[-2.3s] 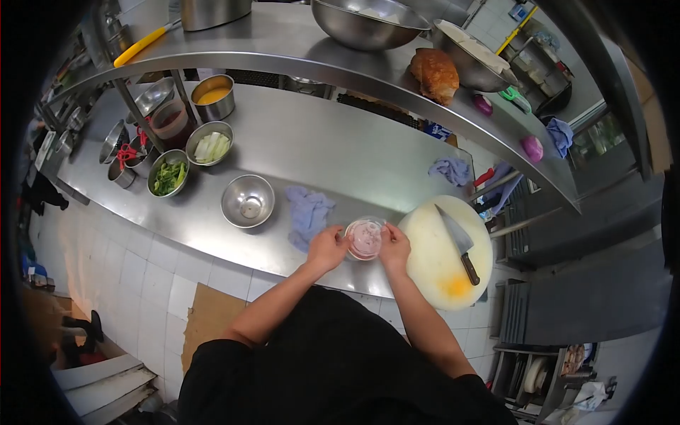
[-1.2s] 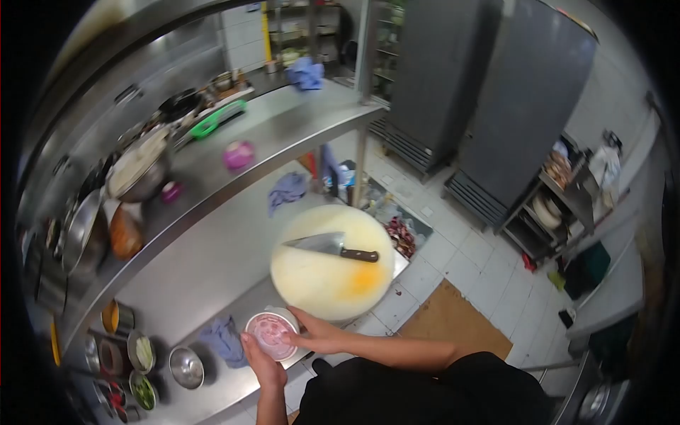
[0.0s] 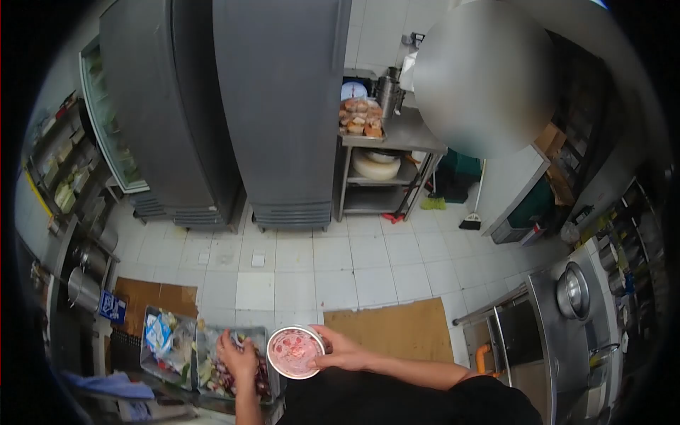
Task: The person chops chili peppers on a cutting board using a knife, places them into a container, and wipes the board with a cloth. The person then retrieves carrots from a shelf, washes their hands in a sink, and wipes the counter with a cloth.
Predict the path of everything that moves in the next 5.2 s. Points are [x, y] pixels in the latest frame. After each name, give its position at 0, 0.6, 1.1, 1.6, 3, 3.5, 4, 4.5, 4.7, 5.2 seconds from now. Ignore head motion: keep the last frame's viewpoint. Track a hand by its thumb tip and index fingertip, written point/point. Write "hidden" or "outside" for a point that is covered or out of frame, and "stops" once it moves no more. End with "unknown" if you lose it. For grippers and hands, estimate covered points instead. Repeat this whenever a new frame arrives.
white tub of pink meat: [295, 352] [236, 262] [207, 209] [160, 214] [112, 154] [112, 154] [109, 165] [114, 154] [109, 142] [99, 90]
glass refrigerator door: [109, 122] [109, 122] [109, 122] [109, 122] [106, 98] [118, 93] [127, 95] [99, 106] [75, 118] [68, 127]
left hand: [243, 335]/[238, 331] [219, 247]/[232, 253] [195, 202]/[194, 198] [148, 219]/[162, 219] [111, 100]/[112, 94] [120, 83]/[123, 78] [124, 84]/[126, 78] [88, 110]/[88, 109] [73, 126]/[70, 129] [62, 139]/[61, 141]
right hand: [310, 361]/[303, 330] [243, 262]/[246, 239] [213, 207]/[206, 200] [166, 210]/[148, 196] [108, 158]/[115, 148] [107, 158]/[118, 146] [103, 169]/[113, 157] [108, 157]/[121, 147] [105, 147]/[115, 133] [98, 93]/[106, 81]

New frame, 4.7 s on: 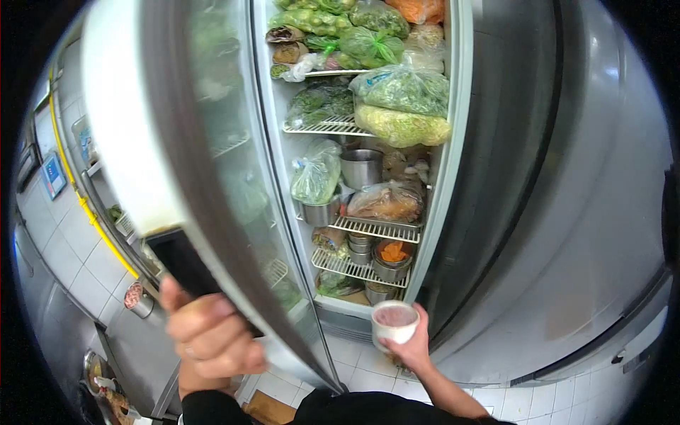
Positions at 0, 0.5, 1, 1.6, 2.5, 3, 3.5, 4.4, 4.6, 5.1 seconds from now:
white tub of pink meat: [394, 323] [321, 111] [339, 113] [339, 113] [339, 113] hidden hidden hidden hidden hidden
glass refrigerator door: [218, 191] [178, 205] [195, 209] [229, 208] [236, 219] [240, 238] [374, 210] stops
left hand: [263, 341]/[235, 337] [168, 335]/[159, 334] [194, 343]/[177, 335] [280, 326]/[266, 316] [269, 323]/[261, 315] [266, 319]/[265, 305] outside [243, 363]/[241, 363] [237, 376]/[235, 376] [224, 331]/[226, 334]
right hand: [382, 338]/[416, 302] [310, 118]/[351, 92] [358, 365]/[352, 339] [444, 396]/[451, 395] [438, 412]/[440, 412] [444, 410]/[443, 407] [440, 409]/[438, 408] [356, 340]/[357, 341] [329, 328]/[331, 327] [313, 319]/[311, 321]

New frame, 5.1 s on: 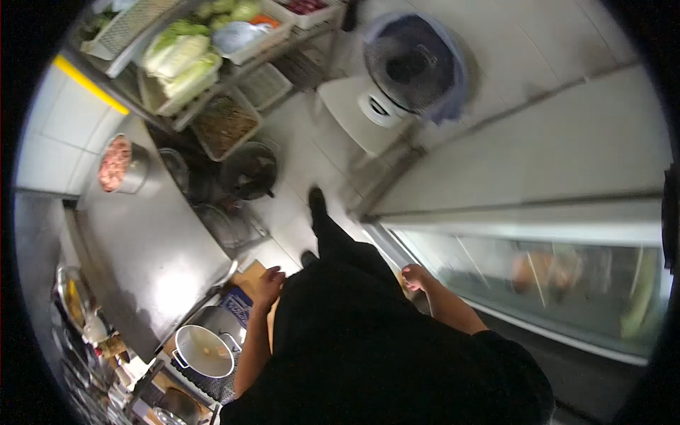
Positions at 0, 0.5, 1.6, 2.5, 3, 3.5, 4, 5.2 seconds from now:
crumpled translucent plastic bag: [238, 36] [238, 36] [238, 45] outside outside stops
bunch of carrots: [265, 20] [265, 20] [265, 20] [265, 20] [252, 34] [235, 29] [237, 99] [226, 69]
left hand: [283, 271]/[280, 265] [247, 198]/[238, 197] [280, 197]/[286, 205] [251, 148]/[251, 159] [253, 139]/[252, 152] [236, 34]/[214, 44] [221, 83]/[228, 87] [205, 73]/[214, 69]
right hand: [401, 274]/[397, 275] [324, 126]/[323, 126] [246, 32]/[253, 24] [271, 10]/[264, 7] [262, 37]/[249, 41] [211, 23]/[217, 29] [248, 39]/[234, 35] [208, 46]/[225, 43]

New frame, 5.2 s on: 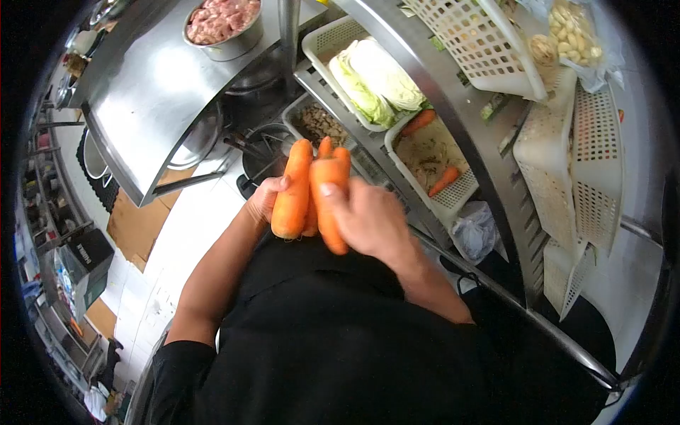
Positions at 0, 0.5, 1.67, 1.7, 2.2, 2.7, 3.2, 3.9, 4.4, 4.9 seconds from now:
bunch of carrots: [311, 193] hidden hidden hidden hidden [101, 273] [78, 312] [66, 329] [70, 356] [68, 362]
right hand: [324, 185]/[347, 195] [441, 160]/[450, 166] [413, 118]/[414, 122] [408, 117]/[409, 121] [429, 160]/[423, 151] [113, 274]/[112, 248] [74, 305]/[76, 292] [64, 327]/[68, 322] [68, 350]/[72, 345] [66, 359]/[70, 356]

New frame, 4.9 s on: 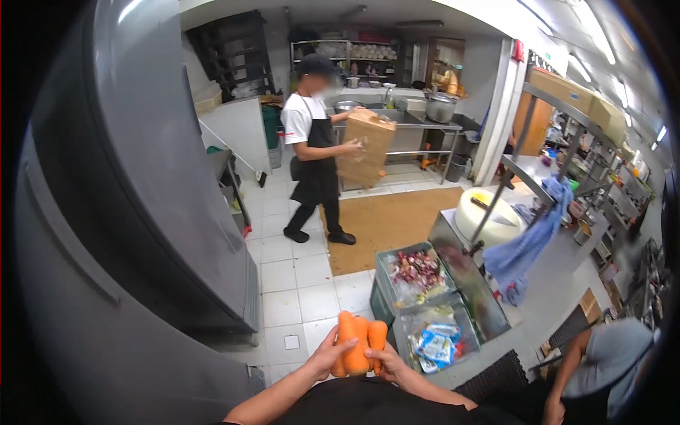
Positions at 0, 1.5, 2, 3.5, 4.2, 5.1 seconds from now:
bunch of carrots: [358, 343] [350, 121] [388, 110] [512, 220] [514, 226] [516, 227]
left hand: [358, 339]/[350, 326] [346, 113]/[350, 118] [386, 101]/[387, 105] [517, 197]/[523, 206] [523, 202]/[526, 207] [519, 207]/[525, 209]
right hand: [369, 346]/[362, 330] [352, 112]/[353, 115] [389, 102]/[391, 106] [515, 197]/[513, 206] [510, 204]/[515, 215] [488, 181]/[488, 189]

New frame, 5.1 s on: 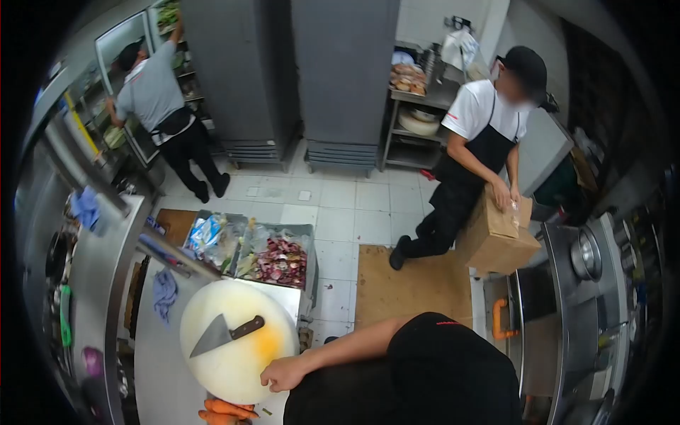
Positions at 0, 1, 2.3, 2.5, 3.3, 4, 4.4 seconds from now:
left hand: [224, 424]/outside outside outside outside unknown
right hand: [273, 387]/[265, 380] [291, 400]/[281, 399] outside outside unknown

